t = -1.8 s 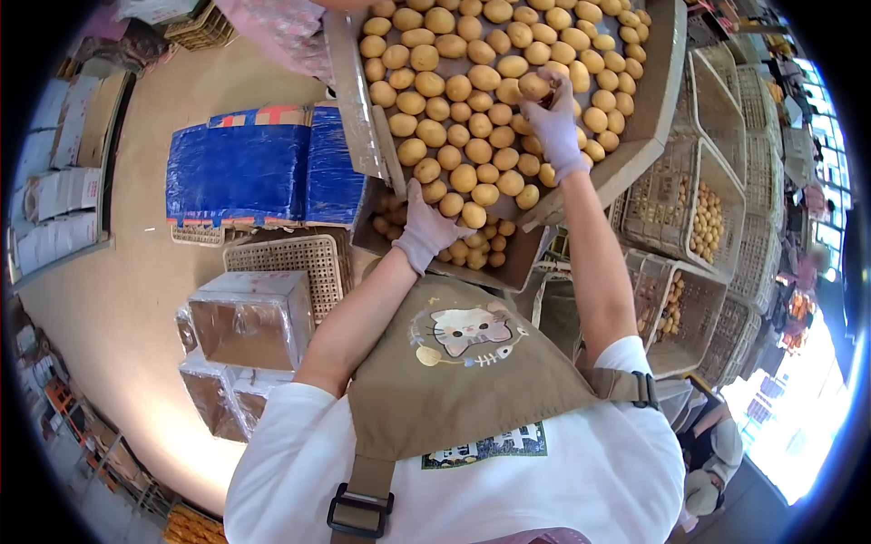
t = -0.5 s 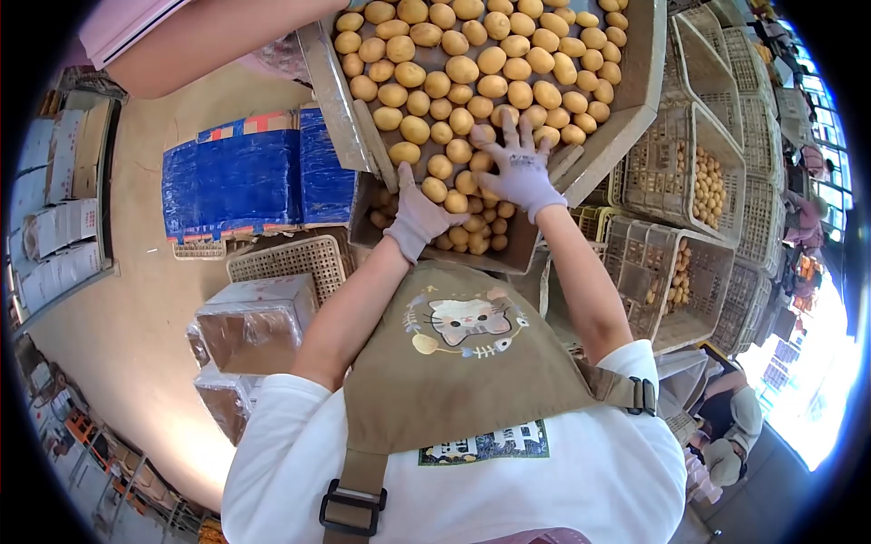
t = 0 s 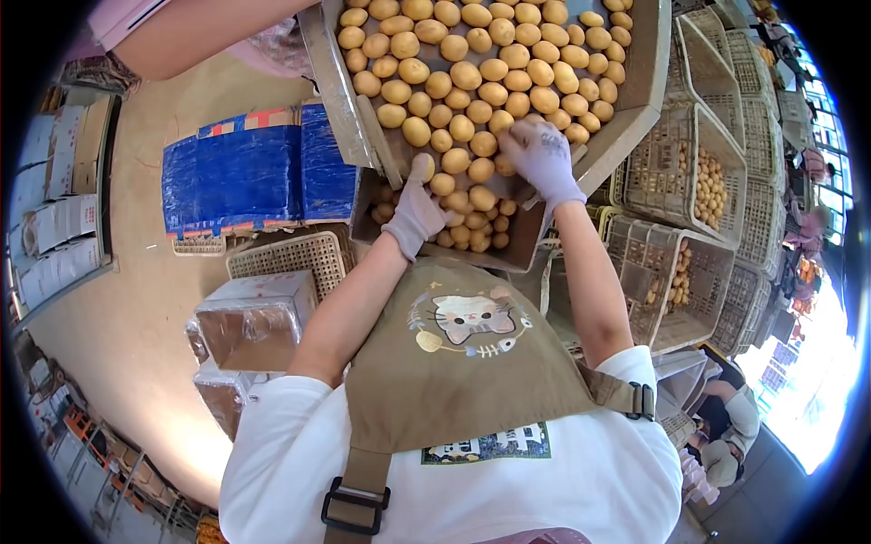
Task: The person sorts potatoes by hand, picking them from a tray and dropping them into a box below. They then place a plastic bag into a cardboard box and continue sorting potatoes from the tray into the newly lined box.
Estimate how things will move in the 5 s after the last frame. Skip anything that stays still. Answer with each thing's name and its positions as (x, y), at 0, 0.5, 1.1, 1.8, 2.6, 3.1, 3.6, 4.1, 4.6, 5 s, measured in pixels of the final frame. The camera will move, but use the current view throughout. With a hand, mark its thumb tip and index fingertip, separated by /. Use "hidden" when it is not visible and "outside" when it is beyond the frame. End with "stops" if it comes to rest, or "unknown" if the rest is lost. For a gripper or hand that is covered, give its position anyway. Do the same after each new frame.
yellow potato: hidden (484, 106) (568, 182) hidden hidden hidden hidden hidden hidden hidden
yellow potato: hidden hidden hidden (457, 96) (406, 55) (576, 297) hidden hidden hidden hidden
left hand: (418, 155)/(447, 159) (417, 156)/(456, 153) (418, 165)/(447, 157) (426, 171)/(436, 168) (393, 151)/(436, 150) (407, 151)/(450, 152) (418, 167)/(433, 167) (466, 206)/(451, 165) (409, 156)/(445, 160) (422, 161)/(446, 161)
right hand: (501, 142)/(503, 120) (482, 131)/(476, 110) (546, 198)/(559, 179) (494, 164)/(504, 128) (392, 70)/(401, 36) (597, 273)/(614, 257) (496, 159)/(501, 134) (525, 117)/(541, 89) (477, 200)/(471, 155) (484, 192)/(478, 157)

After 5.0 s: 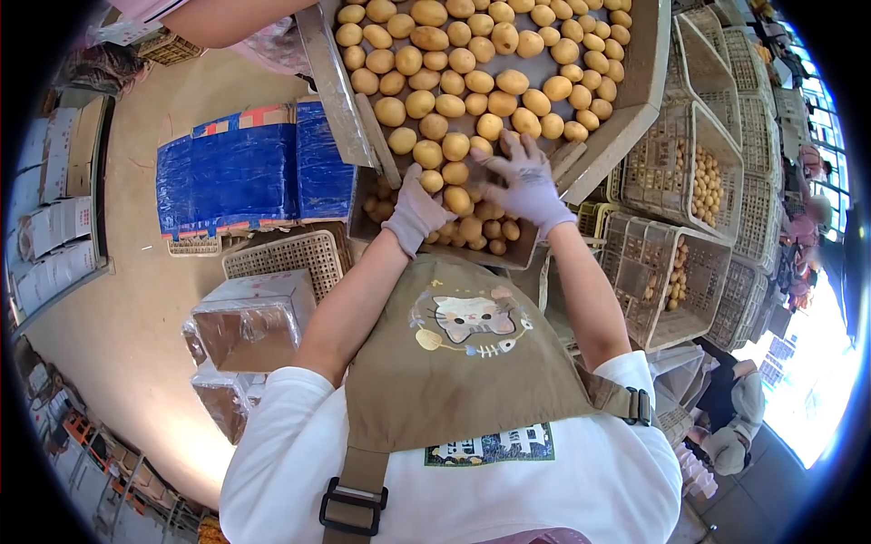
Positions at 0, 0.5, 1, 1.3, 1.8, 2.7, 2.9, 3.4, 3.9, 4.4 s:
yellow potato: hidden hidden hidden hidden hidden hidden hidden (507, 96) (505, 99) (532, 128)
left hand: (421, 159)/(444, 159) (412, 150)/(447, 150) (448, 170)/(437, 146) (402, 151)/(452, 151) (399, 153)/(448, 145) (404, 151)/(451, 152) (420, 155)/(449, 146) (423, 153)/(446, 153) (398, 150)/(446, 152) (408, 150)/(452, 150)
right hand: (484, 190)/(478, 155) (470, 135)/(469, 119) (477, 182)/(476, 143) (468, 131)/(463, 100) (517, 135)/(506, 120) (663, 152)/(678, 137) (504, 181)/(505, 161) (480, 188)/(470, 159) (515, 108)/(512, 90) (557, 129)/(520, 123)

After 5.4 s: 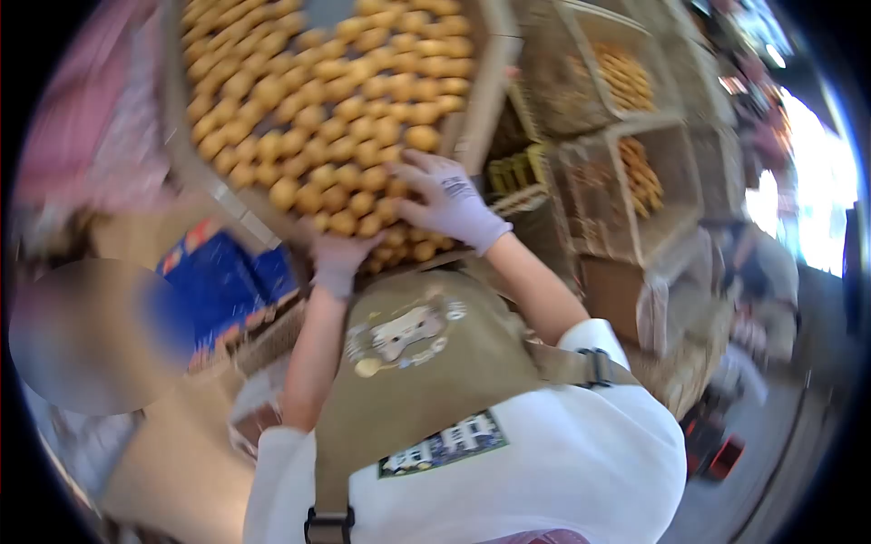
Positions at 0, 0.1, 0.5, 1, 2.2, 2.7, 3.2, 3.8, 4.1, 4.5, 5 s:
plastic-lined cardboard box: (261, 405) (261, 405) (261, 405) (261, 405) (290, 420) (332, 390) (334, 387) (346, 406) (340, 406) (325, 407) (341, 340)
left hand: (341, 221)/(348, 189) (387, 239)/(346, 197) (310, 210)/(338, 198) (295, 197)/(341, 182) (339, 397)/(324, 401) (380, 392)/(369, 391) (371, 383)/(371, 386) (380, 404)/(375, 409) (379, 407)/(374, 411) (373, 411)/(367, 413) (370, 356)/(372, 345)
right hand: (401, 202)/(396, 164) (384, 209)/(380, 178) (375, 201)/(363, 164) (332, 209)/(311, 178) (327, 213)/(306, 191) stops

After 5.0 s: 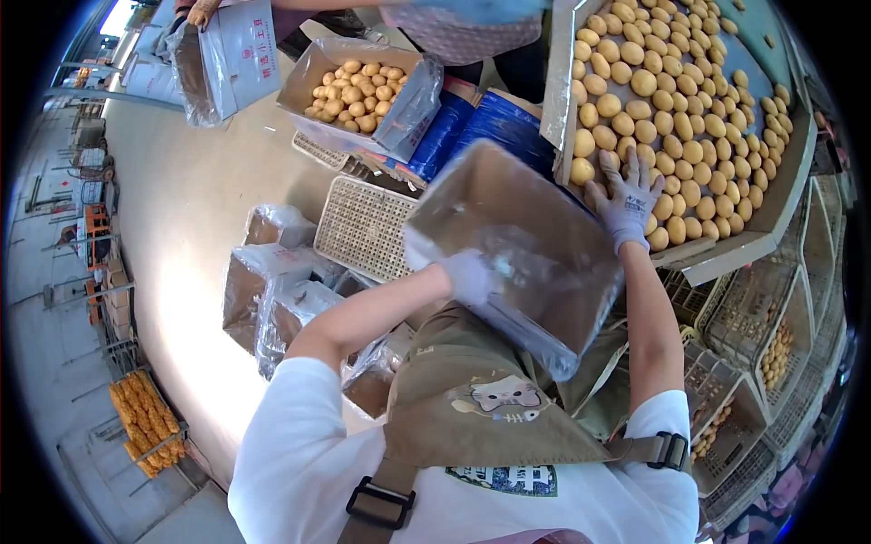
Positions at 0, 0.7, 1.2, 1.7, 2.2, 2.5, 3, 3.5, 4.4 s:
plastic-lined cardboard box: (514, 256) (557, 225) (562, 228) (592, 238) stops
left hand: (483, 296)/(491, 292) (542, 290)/(553, 276) (528, 273)/(539, 258) (582, 163)/(607, 199) (580, 160)/(611, 197) stops
right hand: (593, 183)/(603, 153) (591, 183)/(604, 150) (592, 185)/(605, 150) (597, 184)/(609, 152) (662, 195)/(666, 183) (663, 197)/(665, 182) (673, 248)/(685, 234) (631, 186)/(643, 174) (598, 178)/(606, 165)

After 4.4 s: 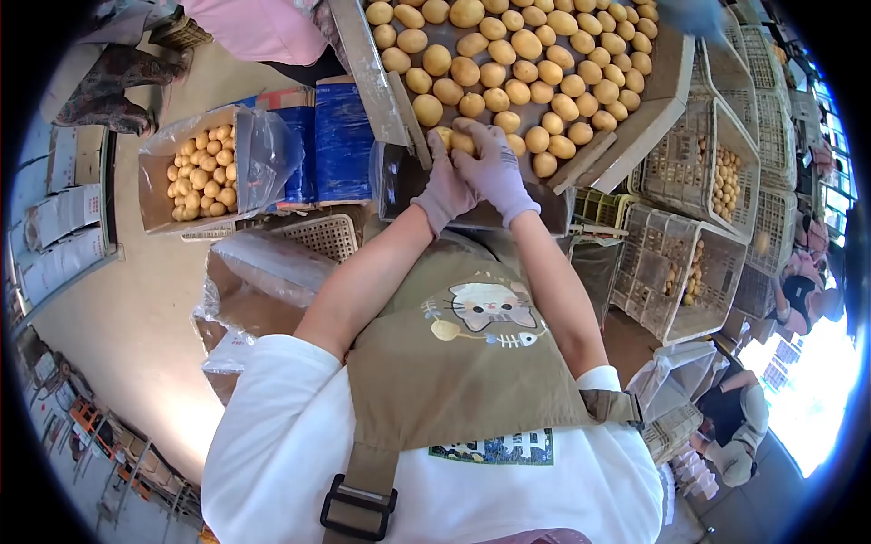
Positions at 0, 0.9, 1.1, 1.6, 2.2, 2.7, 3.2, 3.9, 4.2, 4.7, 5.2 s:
yellow potato: (463, 141) (535, 190) (548, 202) hidden hidden hidden hidden hidden hidden hidden hidden
left hand: (425, 133)/(487, 138) (425, 131)/(483, 137) (428, 131)/(483, 138) (429, 133)/(475, 143) (436, 136)/(470, 144) (434, 135)/(478, 140) (444, 139)/(475, 143) (431, 141)/(472, 140) (433, 136)/(478, 140) (433, 138)/(476, 138) (435, 143)/(475, 145)
right hand: (458, 146)/(460, 126) (566, 158)/(526, 166) (581, 177)/(544, 177) (592, 213)/(603, 190) (532, 124)/(544, 92) (500, 193)/(490, 159) (529, 90)/(526, 80) (541, 68)/(539, 49) (724, 148)/(738, 133) (518, 96)/(520, 80) (519, 110)/(522, 84)

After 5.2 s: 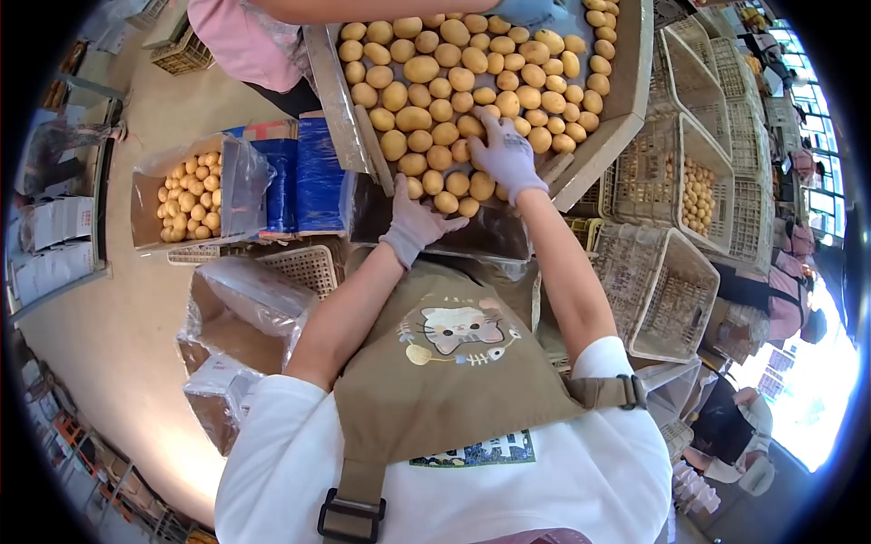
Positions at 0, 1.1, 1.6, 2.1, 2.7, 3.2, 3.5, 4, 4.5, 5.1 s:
yellow potato: (508, 103) (490, 97) hidden hidden hidden hidden hidden hidden hidden hidden
yellow potato: hidden hidden hidden hidden hidden (493, 142) (549, 219) (545, 234) hidden hidden
right hand: (474, 138)/(478, 113) (486, 107)/(489, 84) (515, 35)/(514, 24) (537, 69)/(551, 55) (496, 196)/(500, 173) (475, 159)/(478, 148) (536, 214)/(541, 196) (538, 242)/(545, 215) (478, 195)/(479, 170) (424, 160)/(433, 139)

